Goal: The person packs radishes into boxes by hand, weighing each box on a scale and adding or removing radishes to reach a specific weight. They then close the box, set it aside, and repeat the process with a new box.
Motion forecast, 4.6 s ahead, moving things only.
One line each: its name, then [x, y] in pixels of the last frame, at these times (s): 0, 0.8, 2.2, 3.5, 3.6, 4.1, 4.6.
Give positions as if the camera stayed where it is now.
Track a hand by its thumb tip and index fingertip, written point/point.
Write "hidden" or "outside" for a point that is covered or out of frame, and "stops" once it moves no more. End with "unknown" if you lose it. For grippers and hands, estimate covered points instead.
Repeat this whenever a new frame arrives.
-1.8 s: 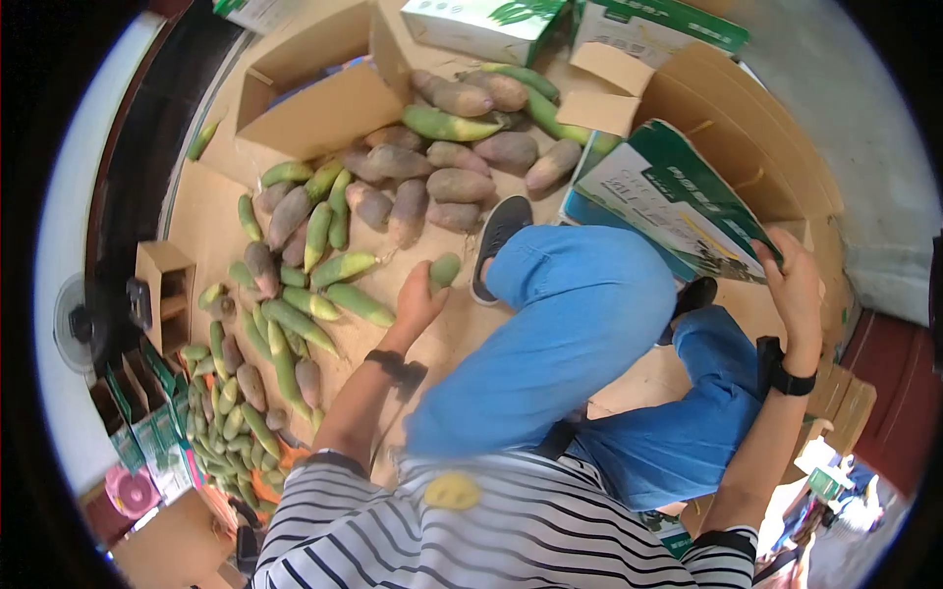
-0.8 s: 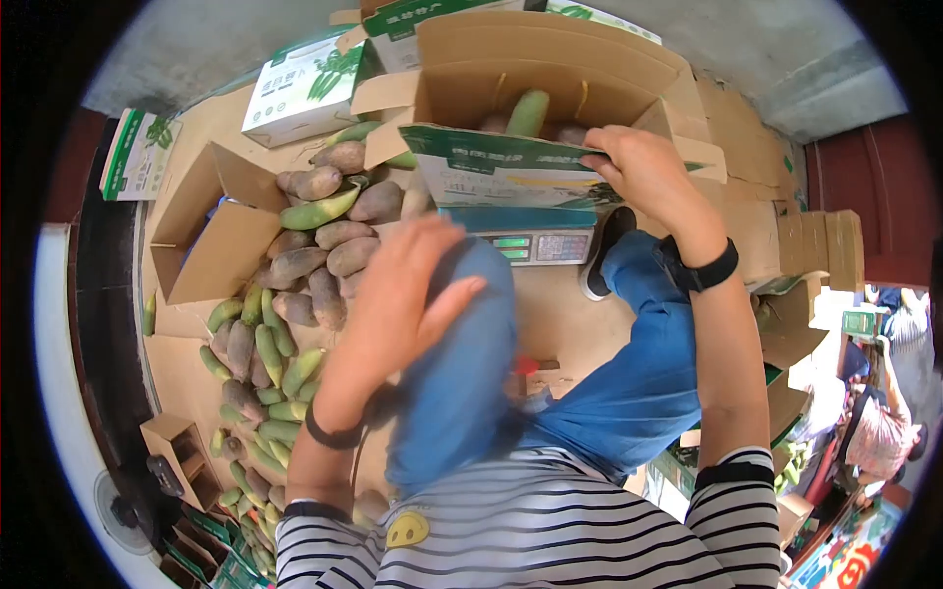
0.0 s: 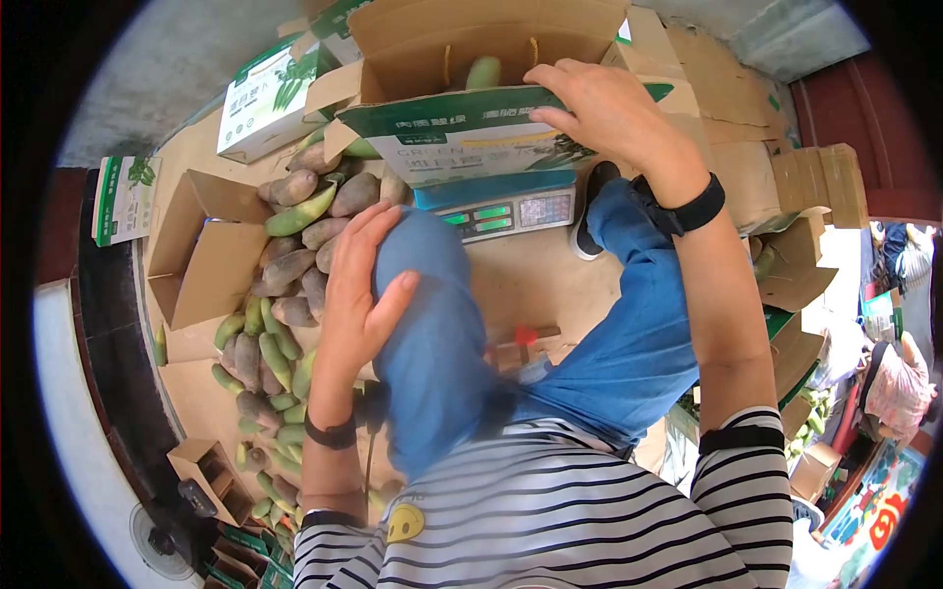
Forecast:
green and white cardboard radish box: [483, 91] [441, 101] [425, 109] [446, 84] [449, 80] [458, 81] [437, 96]
purple radish: [317, 292] [317, 292] [317, 292] [290, 255] [258, 194] [430, 81] [430, 81]
left hand: [413, 276]/[394, 214] [371, 303]/[354, 297] [331, 322]/[334, 321] [282, 288]/[296, 273] [254, 242]/[267, 218] [365, 269]/[365, 260] [365, 298]/[352, 294]

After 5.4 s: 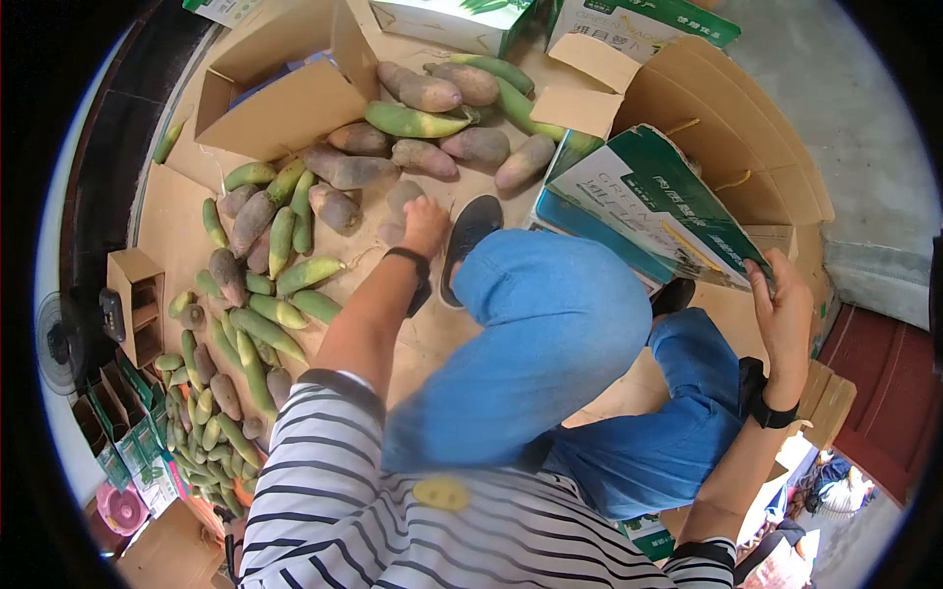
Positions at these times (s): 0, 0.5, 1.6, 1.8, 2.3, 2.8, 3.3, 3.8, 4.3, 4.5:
green and white cardboard radish box: [678, 169] [671, 172] [704, 194] [715, 210] [737, 239] [748, 249] [754, 248] [756, 256] [749, 255] [769, 265]
purple radish: [405, 200] hidden [403, 213] [405, 226] [397, 209] [757, 122] hidden hidden hidden hidden
left hand: [437, 227]/[437, 217] [405, 227]/[387, 201] [416, 228]/[389, 222] [414, 234]/[403, 244] [396, 232]/[403, 224] [797, 192]/[773, 106] [812, 356]/[834, 305] [746, 279]/[751, 235] [726, 259]/[744, 225] [740, 268]/[765, 243]
right hand: [755, 265]/[764, 263] [755, 264]/[761, 259] [755, 268]/[765, 269] [753, 269]/[765, 250] [747, 280]/[768, 267] [744, 285]/[764, 270] [741, 296]/[758, 283] [756, 299]/[775, 291] [752, 299]/[767, 284] [754, 303]/[761, 290]

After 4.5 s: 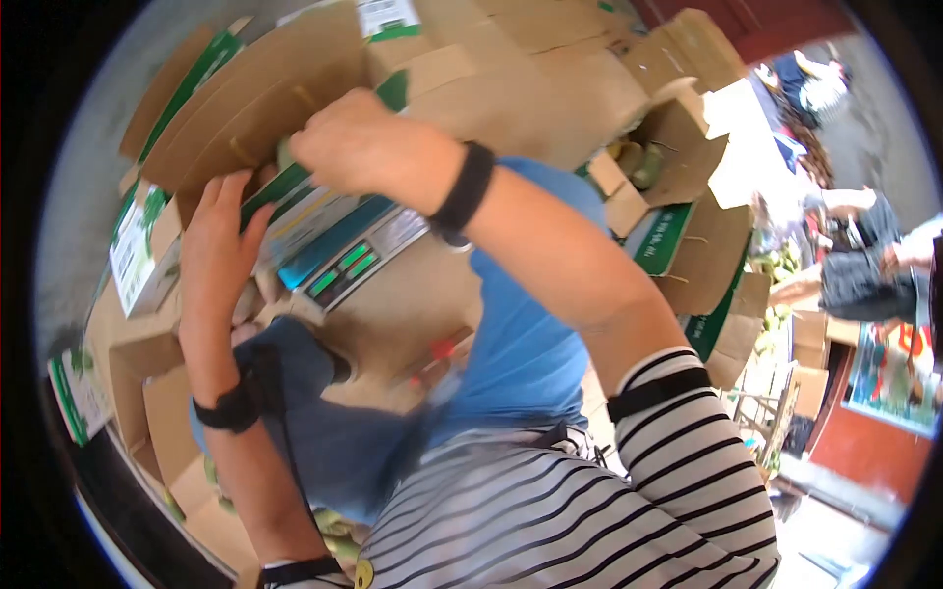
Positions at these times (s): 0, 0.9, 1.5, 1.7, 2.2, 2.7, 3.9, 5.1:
green and white cardboard radish box: [277, 159] [296, 136] [300, 132] [296, 133] [297, 130] [297, 144] [296, 155] [265, 162]
right hand: [324, 175]/[321, 157] [324, 171]/[320, 168] [329, 175]/[326, 169] [327, 174]/[325, 169] [319, 177]/[318, 157] [607, 40]/[610, 22] [727, 369]/[725, 377] [662, 216]/[663, 213]

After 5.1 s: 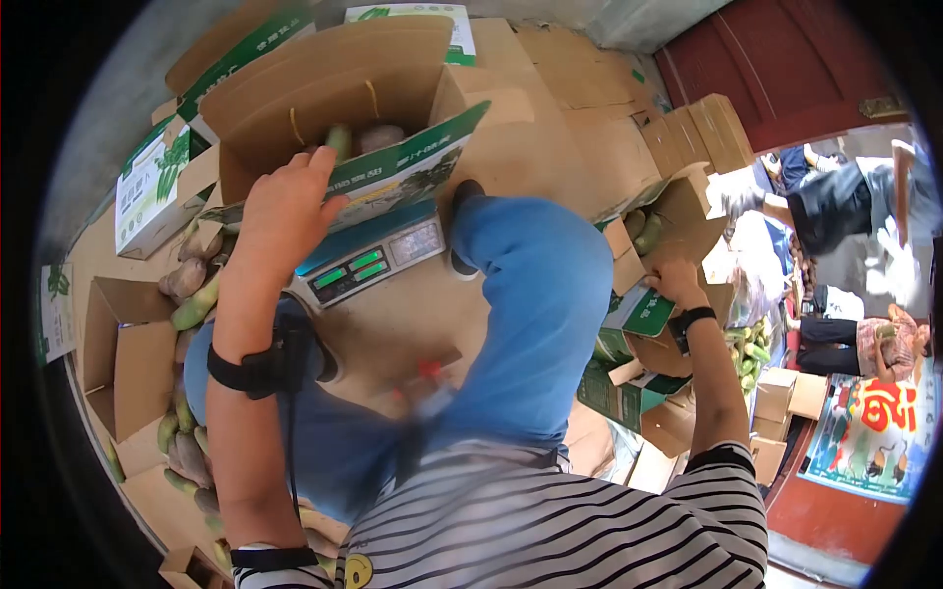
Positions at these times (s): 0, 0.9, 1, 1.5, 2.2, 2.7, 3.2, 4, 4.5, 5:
green and white cardboard radish box: [346, 140] [336, 136] [335, 139] [334, 145] [327, 150] [330, 147] [329, 141] [336, 137] [334, 144] [508, 109]
open cardboard box of radishes: [656, 236] [653, 235] [651, 232] [625, 259] stops
left hand: [331, 199]/[329, 155] [333, 199]/[324, 161] [333, 200]/[323, 169] [331, 178]/[318, 154] [285, 158]/[267, 159] [288, 174]/[265, 183] [293, 183]/[261, 198] [308, 166]/[345, 189] [310, 165]/[347, 190] [467, 79]/[475, 112]
right hand: [658, 279]/[659, 276] [657, 281]/[654, 281] [655, 277]/[655, 277] [573, 209]/[558, 209] [574, 208]/[569, 211] [550, 205]/[539, 202] [514, 98]/[511, 90] [368, 45]/[362, 21] [338, 61]/[358, 47] [603, 74]/[614, 85]

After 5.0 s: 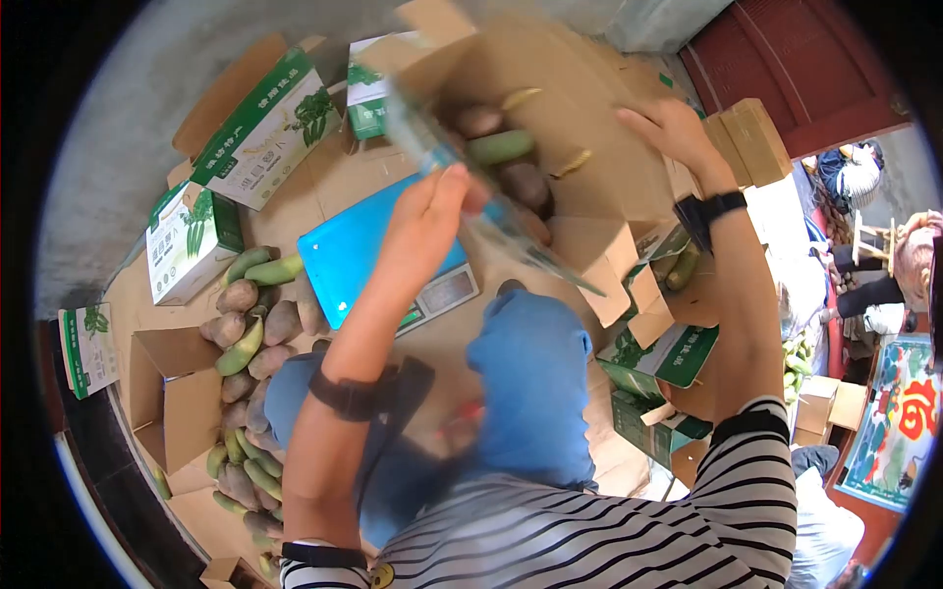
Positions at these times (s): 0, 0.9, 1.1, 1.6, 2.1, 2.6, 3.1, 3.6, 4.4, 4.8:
green and white cardboard radish box: [523, 162] [653, 186] [647, 190] [642, 183] stops
green and white cardboard radish box: [258, 125] [258, 125] [258, 125] [258, 125] [258, 125] [245, 131] [253, 127] [249, 151] [291, 233] [291, 258]
left hand: [460, 171]/[478, 197] [427, 260]/[440, 266] [431, 266]/[441, 270] [230, 188]/[271, 160] [209, 214]/[203, 213] [216, 180]/[187, 168] [220, 174]/[197, 158] [201, 163]/[198, 170] [235, 315]/[236, 302] [241, 347]/[242, 333]
right hand: [622, 117]/[636, 123] [721, 204]/[727, 219] [709, 174]/[714, 189] [482, 353]/[480, 327] [484, 369]/[476, 343] [485, 352]/[476, 329] [482, 337]/[474, 313] [481, 347]/[473, 323] [489, 361]/[488, 340] [476, 367]/[475, 346]

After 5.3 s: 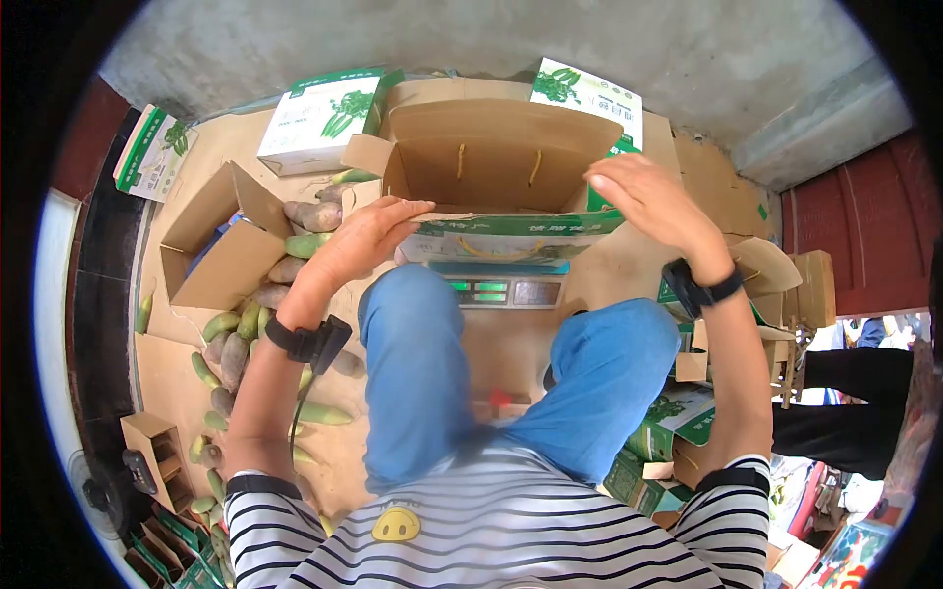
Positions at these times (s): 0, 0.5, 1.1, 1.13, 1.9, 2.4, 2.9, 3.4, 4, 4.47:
green and white cardboard radish box: [498, 184] [498, 188] [464, 198] [437, 209] [454, 215] [464, 211] [472, 204] [469, 205] [466, 194] [469, 192]
green radish with pale tip: hidden hidden [272, 426] [272, 426] [272, 426] [272, 426] [272, 425] [290, 423] [267, 248] [426, 214]
left hand: [409, 229]/[428, 205] [414, 224]/[426, 211] [413, 223]/[423, 207] [405, 223]/[414, 205] [338, 430]/[332, 430] [295, 424]/[296, 436] [298, 417]/[303, 423] [300, 422]/[312, 424] [263, 315]/[280, 287] [395, 194]/[409, 194]
right hand: [601, 183]/[599, 186] [636, 205]/[643, 212] [557, 203]/[560, 180] [545, 211]/[546, 185] [517, 222]/[517, 215] [517, 219]/[521, 211] [526, 212]/[528, 206] [513, 214]/[514, 206] [517, 219]/[517, 210] [516, 224]/[516, 217]

